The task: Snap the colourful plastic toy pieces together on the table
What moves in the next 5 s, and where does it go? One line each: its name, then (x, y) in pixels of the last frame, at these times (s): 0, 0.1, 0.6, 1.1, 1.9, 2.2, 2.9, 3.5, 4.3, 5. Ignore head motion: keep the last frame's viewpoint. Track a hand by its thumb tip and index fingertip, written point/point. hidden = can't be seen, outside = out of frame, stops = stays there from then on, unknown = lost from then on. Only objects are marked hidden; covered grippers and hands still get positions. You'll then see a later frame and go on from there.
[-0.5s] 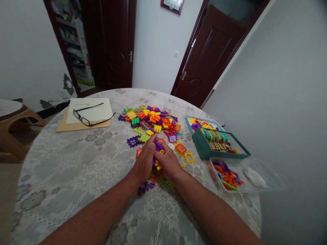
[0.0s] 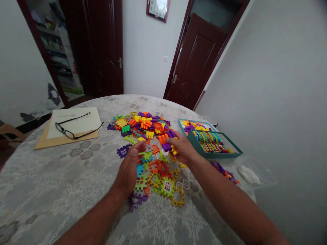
purple and yellow tube blocks: (170, 142) (183, 124) (190, 122) hidden hidden hidden hidden hidden hidden hidden
orange tube block: (163, 139) (177, 122) hidden hidden hidden hidden hidden hidden hidden hidden
yellow tube block: (142, 140) (142, 140) (142, 140) (142, 140) (142, 140) (142, 140) (142, 140) (152, 149) (155, 147) (158, 145)
left hand: (135, 148)/(144, 143) (132, 146)/(140, 143) (140, 150)/(143, 146) (137, 148)/(140, 145) (132, 155)/(133, 152) (137, 156)/(136, 154) (136, 156)/(136, 154) (147, 160)/(146, 152) (144, 160)/(146, 156) (133, 152)/(135, 145)
right hand: (165, 139)/(167, 134) (178, 123)/(180, 119) (188, 121)/(190, 119) unknown

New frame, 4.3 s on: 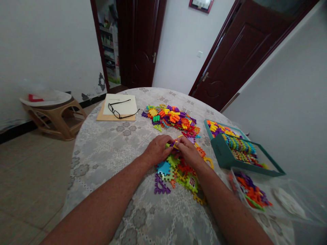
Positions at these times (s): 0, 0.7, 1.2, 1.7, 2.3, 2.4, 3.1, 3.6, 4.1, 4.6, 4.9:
green tube block: (156, 118) (156, 118) (157, 118) (157, 127) (162, 131) (167, 131) (187, 144) (203, 154) (198, 151) (195, 153) (194, 154)
yellow tube block: (180, 139) (183, 138) (183, 138) (183, 138) (183, 138) (183, 138) (194, 150) (203, 160) (203, 152) (200, 154) (200, 154)
left hand: (171, 148)/(173, 145) (162, 139)/(164, 133) (157, 126)/(156, 117) (160, 130)/(160, 125) (166, 133)/(165, 129) (171, 134)/(170, 129) (183, 141)/(187, 139) (204, 157)/(211, 144) (194, 139)/(199, 129) (184, 133)/(185, 130) (174, 137)/(178, 136)
right hand: (175, 144)/(176, 144) (205, 153)/(204, 152) (200, 156)/(196, 155) (198, 156)/(195, 155) (198, 156)/(194, 156) (198, 156)/(195, 156) (200, 155)/(197, 154) (210, 147)/(200, 147) (204, 150)/(201, 145) (200, 152)/(198, 147) (199, 153)/(197, 147)

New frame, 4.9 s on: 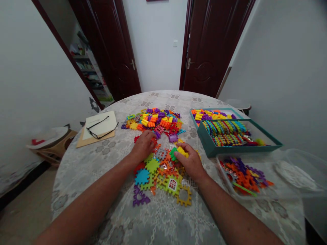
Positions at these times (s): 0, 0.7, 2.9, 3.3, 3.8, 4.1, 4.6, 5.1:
yellow tube block: (182, 152) (182, 152) (182, 153) (181, 153) (181, 153) (184, 150) (181, 159) hidden
yellow and orange tube blocks: hidden (143, 138) (149, 148) (148, 145) (145, 143) (155, 139) (177, 146) (177, 149)
left hand: (153, 142)/(157, 139) (143, 135)/(143, 130) (151, 150)/(148, 145) (150, 149)/(146, 147) (146, 146)/(145, 141) (156, 141)/(158, 141) (173, 143)/(176, 147) (169, 143)/(177, 145)

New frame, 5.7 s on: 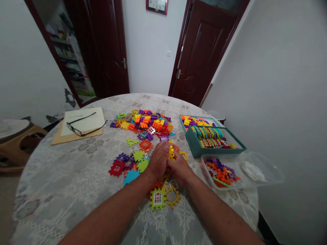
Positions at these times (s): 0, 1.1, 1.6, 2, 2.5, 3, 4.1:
yellow tube block: hidden (178, 148) (202, 110) hidden hidden hidden hidden
yellow and orange tube blocks: (171, 153) (172, 149) (199, 114) (203, 120) hidden hidden hidden
purple tube block: hidden (149, 137) (149, 135) (149, 135) (149, 135) (148, 137) (163, 125)
left hand: (167, 147)/(174, 149) (153, 137)/(162, 141) (155, 137)/(161, 143) (160, 142)/(160, 149) (161, 150)/(159, 153) (161, 152)/(162, 151) (162, 154)/(163, 155)
right hand: (162, 160)/(163, 153) (172, 147)/(174, 142) (198, 110)/(201, 108) (202, 111)/(206, 111) (200, 111)/(201, 110) (152, 137)/(146, 134) (160, 129)/(160, 127)

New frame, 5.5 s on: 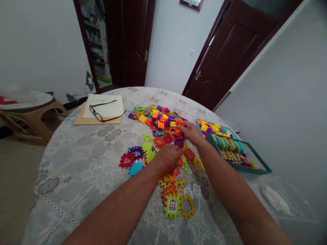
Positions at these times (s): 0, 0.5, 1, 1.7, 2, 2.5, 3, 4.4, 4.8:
orange tube block: (180, 123) (218, 120) hidden hidden hidden hidden hidden hidden hidden
blue square tile: (136, 169) (136, 169) (136, 169) (136, 169) (137, 169) (138, 170) hidden hidden (153, 166)
green tile with white window: (172, 206) (172, 206) (172, 206) (170, 201) (172, 182) (175, 158) stops
yellow arch tile: (187, 206) (187, 206) (187, 206) (183, 186) (182, 179) (180, 169) hidden (180, 167) (177, 167)
red square tile: (127, 160) (127, 160) (127, 160) (127, 160) (127, 160) (137, 156) (146, 153) (166, 156) (164, 158)
purple triangular tile: hidden hidden hidden hidden hidden (143, 225) hidden (172, 186) (167, 189)
left hand: (178, 157)/(178, 157) (175, 155)/(176, 158) (176, 154)/(176, 158) (183, 143)/(183, 139) (181, 122)/(185, 129) (150, 178)/(147, 150) (156, 184)/(154, 157) (167, 167)/(169, 163) (154, 153)/(158, 148)
right hand: (177, 127)/(177, 127) (212, 121)/(215, 120) unknown

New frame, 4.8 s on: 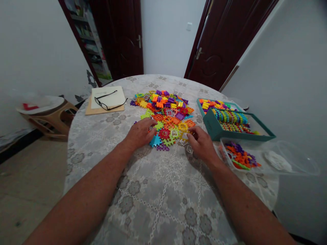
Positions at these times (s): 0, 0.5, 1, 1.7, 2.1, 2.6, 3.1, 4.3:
blue square tile: (156, 141) hidden hidden hidden hidden (155, 141) (167, 142) hidden
yellow arch tile: (179, 141) (175, 142) (174, 142) (171, 142) (171, 142) (177, 139) (171, 146) (185, 146)
red square tile: (165, 133) (165, 134) (168, 134) (168, 140) (172, 139) (177, 137) hidden (186, 146)
left hand: (155, 129)/(158, 126) (164, 139)/(166, 131) (166, 139)/(172, 129) (166, 145)/(176, 138) (167, 141)/(175, 133) (155, 149)/(163, 137) (164, 138)/(166, 139) (178, 153)/(176, 145)
right hand: (189, 135)/(188, 133) (179, 142)/(179, 139) (180, 141)/(179, 138) (177, 145)/(177, 142) (175, 145)/(174, 139) (178, 141)/(179, 139) (176, 148)/(173, 145) (188, 148)/(187, 145)

